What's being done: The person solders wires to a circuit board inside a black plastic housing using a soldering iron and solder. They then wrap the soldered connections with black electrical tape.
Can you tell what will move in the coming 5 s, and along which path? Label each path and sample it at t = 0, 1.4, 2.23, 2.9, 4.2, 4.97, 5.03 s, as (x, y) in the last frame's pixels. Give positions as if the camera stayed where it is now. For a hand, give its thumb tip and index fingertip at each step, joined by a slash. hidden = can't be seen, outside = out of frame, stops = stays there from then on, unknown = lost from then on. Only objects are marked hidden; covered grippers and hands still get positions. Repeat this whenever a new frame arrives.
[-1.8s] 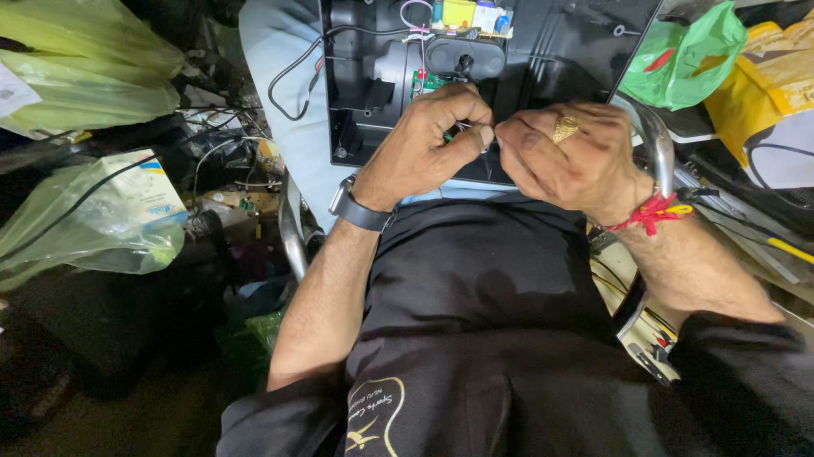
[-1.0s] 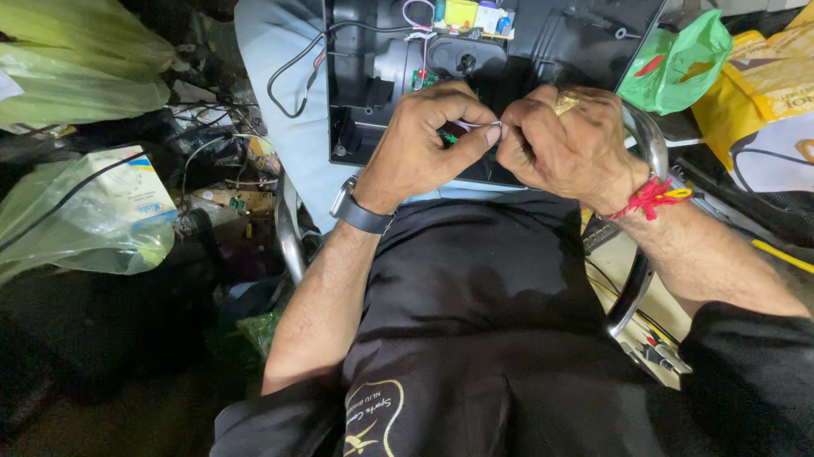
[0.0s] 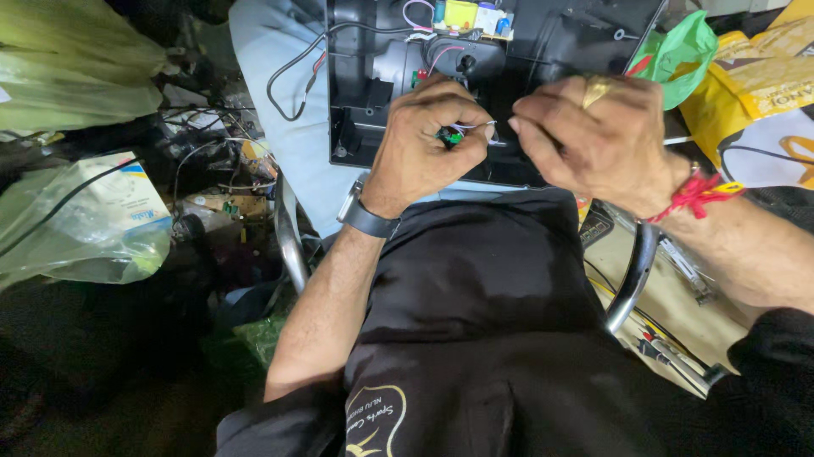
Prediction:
right hand: (518, 121)/(526, 109) (505, 128)/(508, 116) (504, 124)/(512, 118) (529, 92)/(524, 80) (508, 131)/(513, 123) outside outside

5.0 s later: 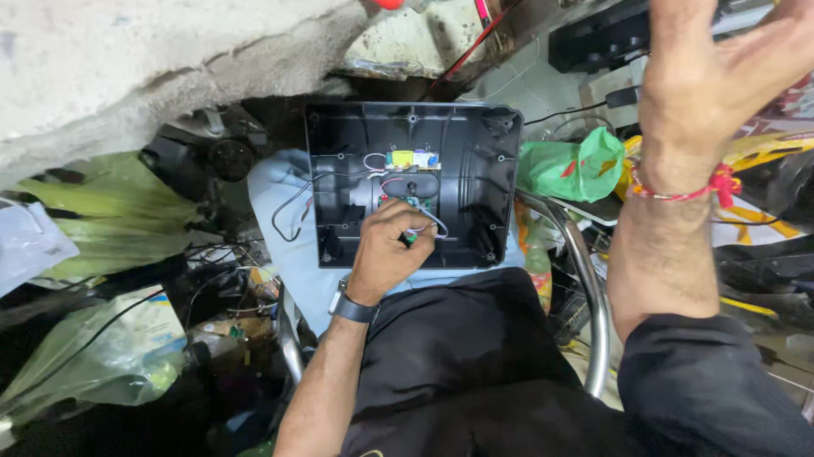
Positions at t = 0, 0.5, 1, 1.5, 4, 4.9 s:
round yellow tin of soldering flux: hidden hidden (489, 189) (456, 224) hidden hidden

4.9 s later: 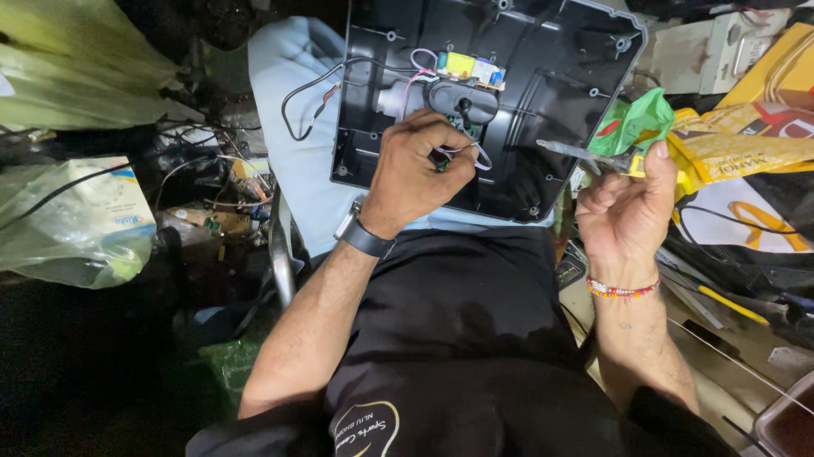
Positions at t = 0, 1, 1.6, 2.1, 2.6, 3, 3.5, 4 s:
yellow-handled soldering iron: (626, 164) (593, 166) (591, 166) (592, 166) (592, 167) (591, 167) (610, 173) (593, 171)
right hand: (667, 148)/(635, 150) (636, 155)/(617, 157) (632, 154)/(619, 156) (636, 153)/(626, 153) (634, 151)/(620, 154) (634, 153)/(622, 151) (662, 171)/(643, 166) (639, 168)/(623, 174)

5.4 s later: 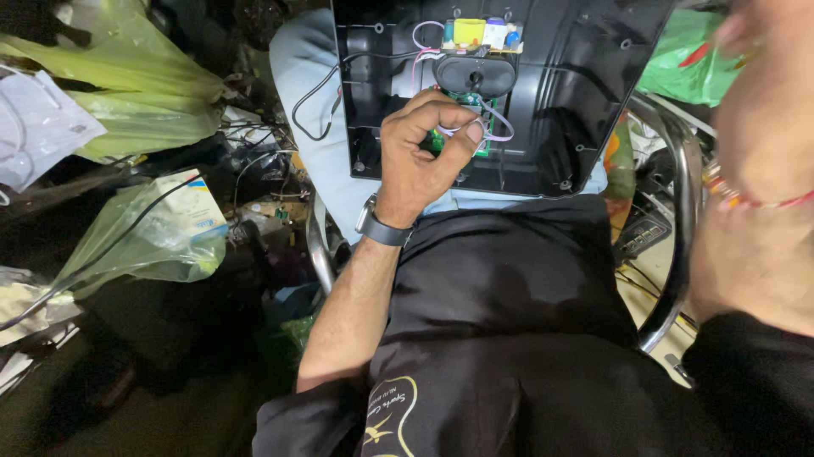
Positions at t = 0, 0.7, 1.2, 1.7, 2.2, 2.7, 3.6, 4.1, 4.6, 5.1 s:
white and pink wire bundle: (486, 117) (485, 119) (485, 122) (486, 120) (487, 121) (487, 123) (455, 124) (408, 106) (405, 108) (411, 119)
left hand: (473, 129)/(471, 122) (472, 124)/(469, 123) (471, 127)/(469, 127) (468, 125)/(468, 122) (464, 125)/(469, 86) (465, 125)/(471, 89) (478, 133)/(460, 161) (393, 133)/(385, 138) (394, 147)/(379, 138) (396, 149)/(387, 149)
right hand: (686, 24)/(704, 9) (495, 125)/(532, 87) (500, 125)/(542, 96) (502, 125)/(522, 92) (509, 124)/(528, 77) (504, 127)/(516, 91) (523, 104)/(538, 66) (501, 120)/(508, 85) (495, 136)/(499, 89) (486, 150)/(489, 99)

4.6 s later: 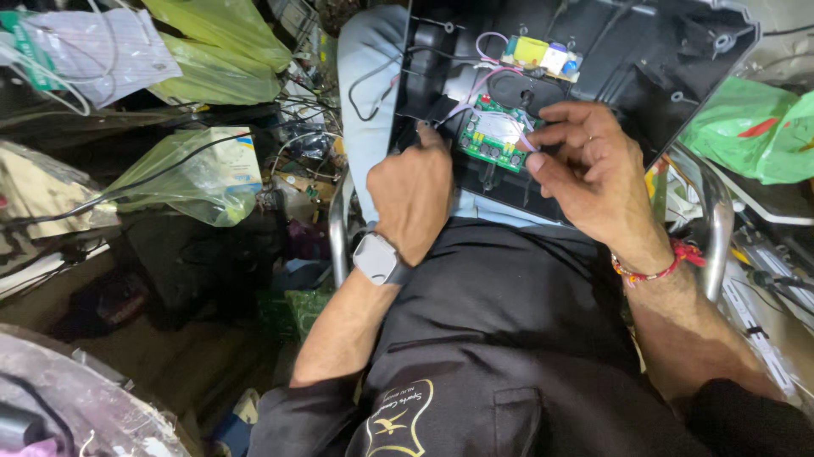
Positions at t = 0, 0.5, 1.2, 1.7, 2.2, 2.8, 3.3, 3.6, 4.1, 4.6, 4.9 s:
black plastic housing with circuit boards: (542, 96) (543, 94) (540, 91) (542, 91) (541, 92) (540, 92) (541, 93) (544, 92) (544, 83) (543, 73) (543, 74)
white and pink wire bundle: (453, 114) (456, 125) (398, 62) (396, 46) (382, 53) (378, 52) (379, 53) (379, 51) (381, 39) (385, 35) (385, 32)
left hand: (433, 150)/(422, 138) (435, 150)/(426, 148) (335, 47)/(325, 33) (324, 34)/(317, 16) (319, 29)/(311, 14) (306, 15)/(296, 1) (306, 21)/(298, 8) (308, 24)/(296, 6) (315, 11)/outside (321, 8)/outside (320, 5)/outside
right hand: (533, 160)/(548, 116) (521, 171)/(535, 123) (510, 176)/(533, 103) (508, 177)/(531, 106) (508, 176)/(530, 106) (504, 180)/(526, 164) (500, 187)/(519, 181) (496, 186)/(518, 181) (496, 185)/(515, 178) (500, 181)/(515, 174) (499, 179)/(514, 172)

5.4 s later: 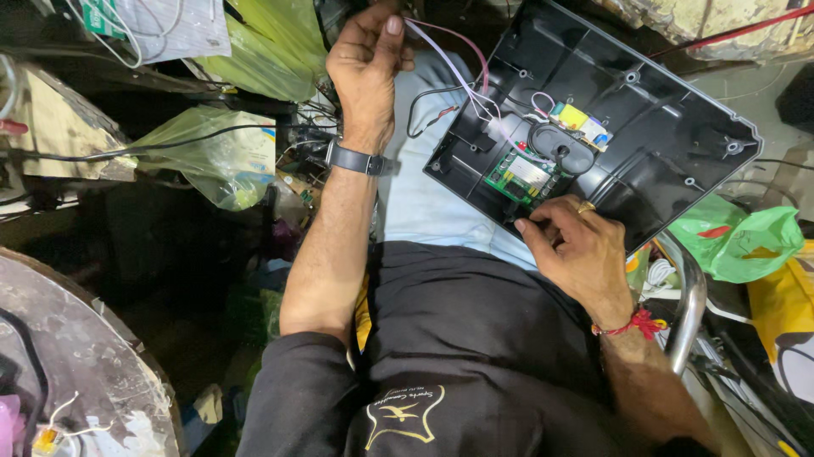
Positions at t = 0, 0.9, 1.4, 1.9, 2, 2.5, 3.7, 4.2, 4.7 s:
black plastic housing with circuit boards: (577, 145) (579, 145) (578, 148) (579, 148) (579, 149) (580, 153) (575, 181) stops
white and pink wire bundle: (448, 63) (459, 70) (465, 80) (463, 83) (461, 84) (448, 148) stops
left hand: (398, 20)/(400, 8) (409, 46)/(397, 38) (428, 47)/(422, 39) (425, 56)/(418, 46) (420, 53)/(411, 38) (427, 100)/(415, 89) (451, 202)/(447, 166) (459, 161)/(458, 141) (457, 153)/(464, 127)
right hand: (522, 223)/(538, 221) (522, 223)/(537, 219) (522, 224)/(538, 222) (522, 225)/(538, 222) (522, 225)/(538, 223) (524, 224)/(541, 223) (672, 184)/(709, 158) (640, 183)/(690, 161) (640, 184)/(694, 155)

